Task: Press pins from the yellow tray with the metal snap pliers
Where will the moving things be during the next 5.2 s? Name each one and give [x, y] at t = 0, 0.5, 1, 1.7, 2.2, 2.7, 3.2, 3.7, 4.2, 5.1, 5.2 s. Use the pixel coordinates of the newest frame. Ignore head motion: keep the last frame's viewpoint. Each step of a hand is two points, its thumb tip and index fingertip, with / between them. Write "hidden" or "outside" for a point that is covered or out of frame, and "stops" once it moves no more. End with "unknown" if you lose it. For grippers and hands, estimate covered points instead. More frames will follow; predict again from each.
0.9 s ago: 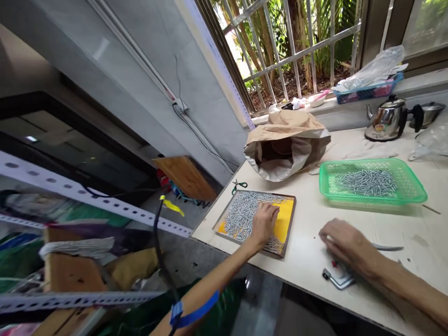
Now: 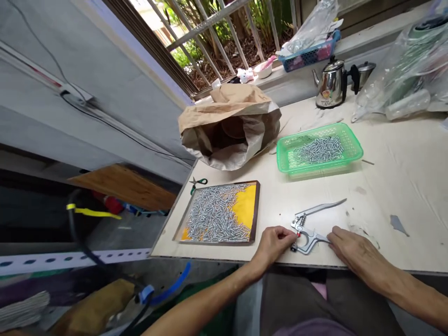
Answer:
metal snap pliers: [310, 231] [312, 232] [311, 238] [312, 240] [323, 239] [333, 223] [305, 236] [288, 239] stops
left hand: [297, 236]/[296, 240] [300, 244]/[292, 251] [299, 250]/[295, 256] [300, 250]/[294, 257] [333, 249]/[330, 219] [335, 228]/[328, 228] [338, 249]/[346, 242] [354, 296]/[358, 289] [240, 189]/[244, 191] [226, 214]/[231, 214] [225, 212]/[229, 213]
right hand: [335, 246]/[330, 250] [346, 249]/[325, 241] [332, 252]/[319, 211] [333, 243]/[319, 213] [336, 246]/[321, 214] [333, 227]/[338, 230] [333, 199]/[335, 205] [290, 234]/[295, 239] [309, 170]/[304, 164] [229, 206]/[233, 214] [228, 206]/[229, 215]

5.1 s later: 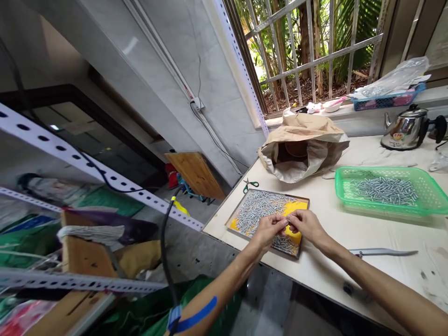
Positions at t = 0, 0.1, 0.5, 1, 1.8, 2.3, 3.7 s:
metal snap pliers: [367, 261] [367, 261] [367, 261] [386, 277] [393, 281] [387, 281] [414, 278]
small silver pin: [287, 219] [285, 220] [307, 235] [351, 279] [351, 293] [351, 294] hidden
left hand: [291, 221]/[286, 222] [288, 219]/[285, 222] [312, 240]/[306, 235] [362, 280]/[349, 285] [363, 294]/[346, 296] [369, 304]/[347, 298] [394, 283]/[390, 280]
right hand: [286, 215]/[288, 223] [285, 214]/[283, 223] [339, 235]/[334, 239] [406, 303]/[410, 318] [425, 316]/[406, 315] [415, 316]/[400, 311] [402, 286]/[406, 294]

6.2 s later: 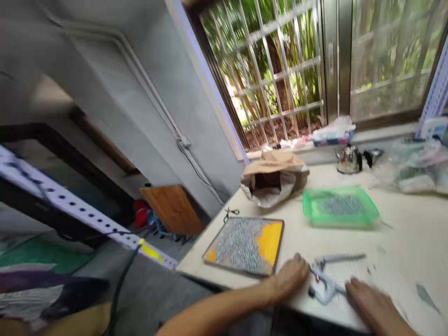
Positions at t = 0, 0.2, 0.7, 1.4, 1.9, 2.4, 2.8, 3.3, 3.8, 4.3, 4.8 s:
metal snap pliers: [329, 278] [329, 280] [331, 278] [331, 284] [330, 287] [343, 285] [348, 280] [328, 280] [325, 271] stops
left hand: [302, 274]/[306, 275] [299, 272]/[302, 276] [318, 284]/[314, 289] [319, 303]/[314, 303] [320, 302]/[313, 304] [349, 309]/[346, 267] [350, 290]/[345, 290] [365, 317]/[374, 315] outside [269, 225]/[270, 226] [274, 239]/[273, 242]
right hand: [356, 301]/[337, 291] [360, 300]/[345, 298] [361, 301]/[354, 312] [353, 302]/[346, 297] [350, 309]/[337, 262] [361, 317]/[345, 274] [358, 289]/[361, 296] [360, 269]/[361, 268] [307, 282]/[311, 294] [333, 216]/[328, 209] [275, 228]/[274, 232]

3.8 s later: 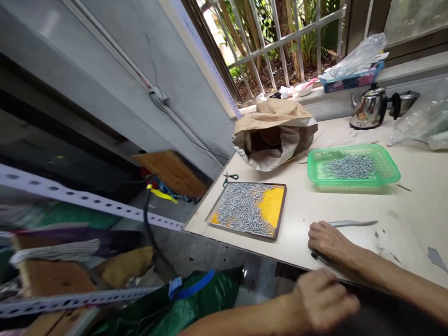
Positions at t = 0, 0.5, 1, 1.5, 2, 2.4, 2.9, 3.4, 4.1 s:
metal snap pliers: [339, 236] [339, 236] [339, 236] [339, 236] [330, 241] [337, 239] [336, 243] [335, 246] [334, 248]
small silver pin: hidden hidden [275, 203] [253, 201] [304, 234] [318, 246] [319, 254] [319, 258] [319, 258]
left hand: [348, 301]/[352, 298] [270, 188]/[271, 189] [275, 204]/[274, 207] [254, 201]/[253, 205] [310, 238]/[302, 234] [320, 244]/[315, 248] [319, 254]/[312, 257] [319, 258]/[313, 261] [323, 259]/[314, 262]
right hand: [309, 241]/[312, 250] [347, 182]/[340, 173] [275, 196]/[275, 199] [252, 200]/[251, 204] [347, 253]/[350, 257] [357, 252]/[358, 263] [358, 257]/[356, 263] [359, 262]/[353, 264] [356, 264]/[341, 218]

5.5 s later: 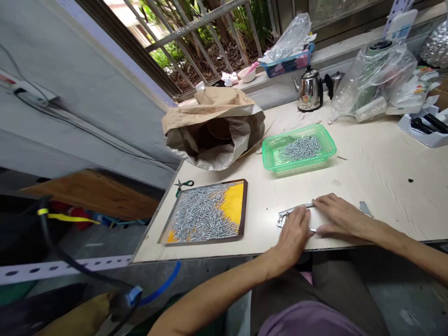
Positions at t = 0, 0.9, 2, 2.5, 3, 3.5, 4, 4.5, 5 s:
metal snap pliers: [297, 216] [294, 220] [293, 225] [294, 228] [293, 227] [294, 227] [293, 226] [305, 223] [309, 221]
left hand: [312, 229]/[313, 213] [262, 246]/[269, 241] [269, 226]/[271, 226] [284, 238]/[282, 240] [289, 240]/[278, 246] [291, 240]/[279, 246] [290, 238]/[278, 247] [312, 234]/[313, 210] [311, 222]/[309, 224]
right hand: [316, 224]/[311, 207] [269, 220]/[268, 227] [310, 229]/[311, 237] [320, 237]/[313, 245] [315, 234]/[314, 244] [313, 237]/[303, 207] [313, 233]/[305, 207] [317, 235]/[312, 215] [318, 218]/[319, 227]

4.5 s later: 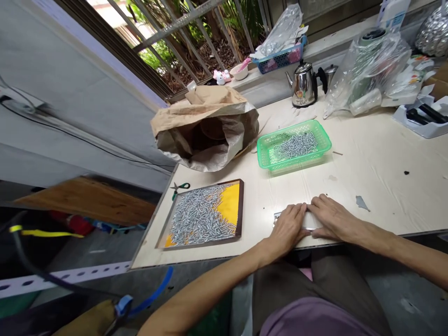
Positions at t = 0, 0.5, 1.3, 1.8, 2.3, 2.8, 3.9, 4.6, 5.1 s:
metal snap pliers: [302, 220] [306, 219] [286, 222] [286, 222] [286, 220] [285, 222] stops
left hand: [310, 231]/[310, 207] [309, 219]/[307, 221] [326, 264]/[334, 258] [215, 203]/[218, 206] [217, 203]/[222, 204] [276, 231]/[273, 235] [284, 238]/[274, 245] [283, 237]/[275, 244] [284, 234]/[275, 244]
right hand: [315, 232]/[310, 212] [315, 215]/[317, 224] [278, 225]/[280, 232] [265, 199]/[257, 205] [298, 222]/[299, 225] [313, 225]/[307, 237] [308, 231]/[297, 196] [309, 228]/[303, 205] [308, 231]/[301, 202]

